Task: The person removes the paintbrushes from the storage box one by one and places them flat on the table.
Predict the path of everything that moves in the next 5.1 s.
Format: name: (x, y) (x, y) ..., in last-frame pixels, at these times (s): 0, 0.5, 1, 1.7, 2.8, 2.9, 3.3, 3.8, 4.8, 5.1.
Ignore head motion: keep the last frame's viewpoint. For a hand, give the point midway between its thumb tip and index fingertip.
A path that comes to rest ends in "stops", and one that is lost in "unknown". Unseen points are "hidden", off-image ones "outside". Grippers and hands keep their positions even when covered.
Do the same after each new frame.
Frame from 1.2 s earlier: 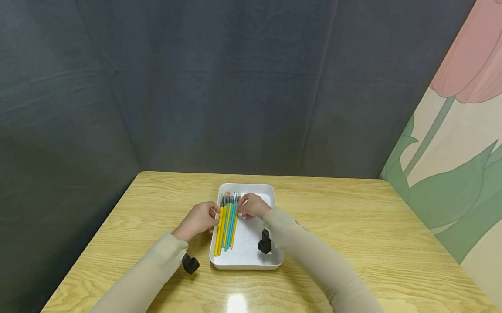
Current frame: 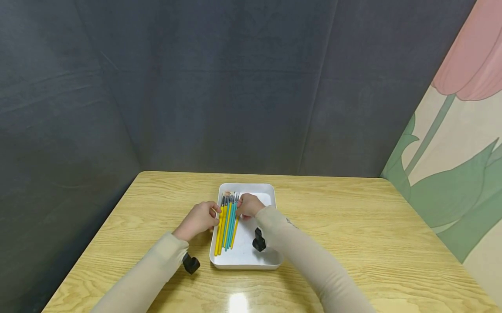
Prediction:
thin yellow paintbrush: (237, 222) (240, 223) (244, 222) (264, 208) (287, 222) (287, 223) (288, 223) (286, 224) stops
right hand: (244, 212) (245, 214) (247, 210) (267, 195) (291, 209) stops

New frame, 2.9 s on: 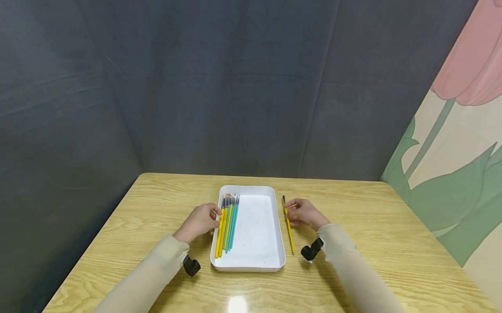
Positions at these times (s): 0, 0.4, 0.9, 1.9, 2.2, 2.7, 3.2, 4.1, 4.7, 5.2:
right hand: (292, 212) (291, 214) (289, 216) (289, 216) (290, 215) (292, 200) (272, 201) (243, 208) (243, 212) (242, 213)

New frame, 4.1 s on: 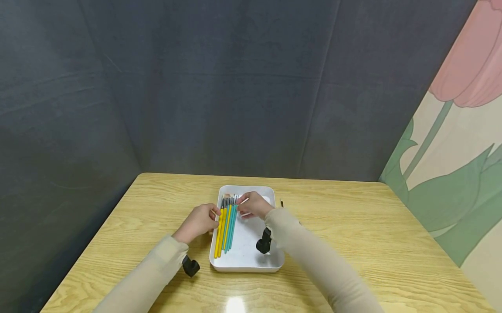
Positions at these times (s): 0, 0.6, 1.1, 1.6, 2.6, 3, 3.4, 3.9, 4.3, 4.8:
teal paintbrush: (234, 223) (234, 223) (234, 223) (237, 224) (243, 219) (249, 212) (262, 204) (282, 205) (290, 215) (293, 223)
right hand: (243, 208) (242, 212) (242, 213) (242, 214) (245, 209) (252, 201) (265, 193) (285, 195) (294, 203) (294, 212)

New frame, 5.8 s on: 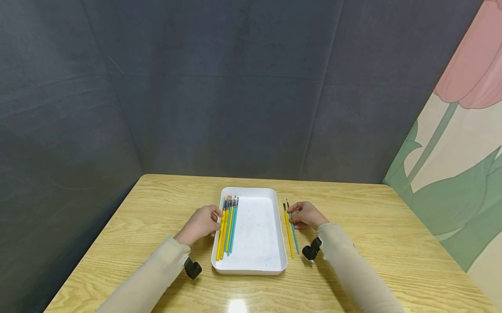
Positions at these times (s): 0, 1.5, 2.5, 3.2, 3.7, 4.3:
right hand: (294, 217) (296, 205) (253, 201) (241, 213) (242, 215) (241, 217)

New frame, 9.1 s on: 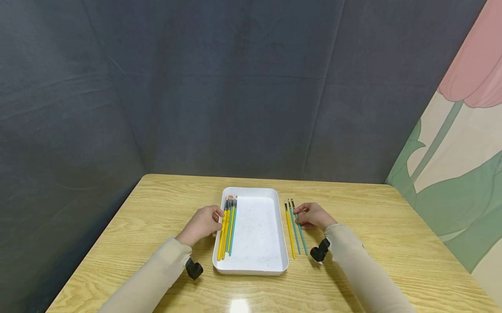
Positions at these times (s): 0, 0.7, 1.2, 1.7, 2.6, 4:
right hand: (301, 217) (300, 217) (301, 215) (298, 208) (261, 203) unknown

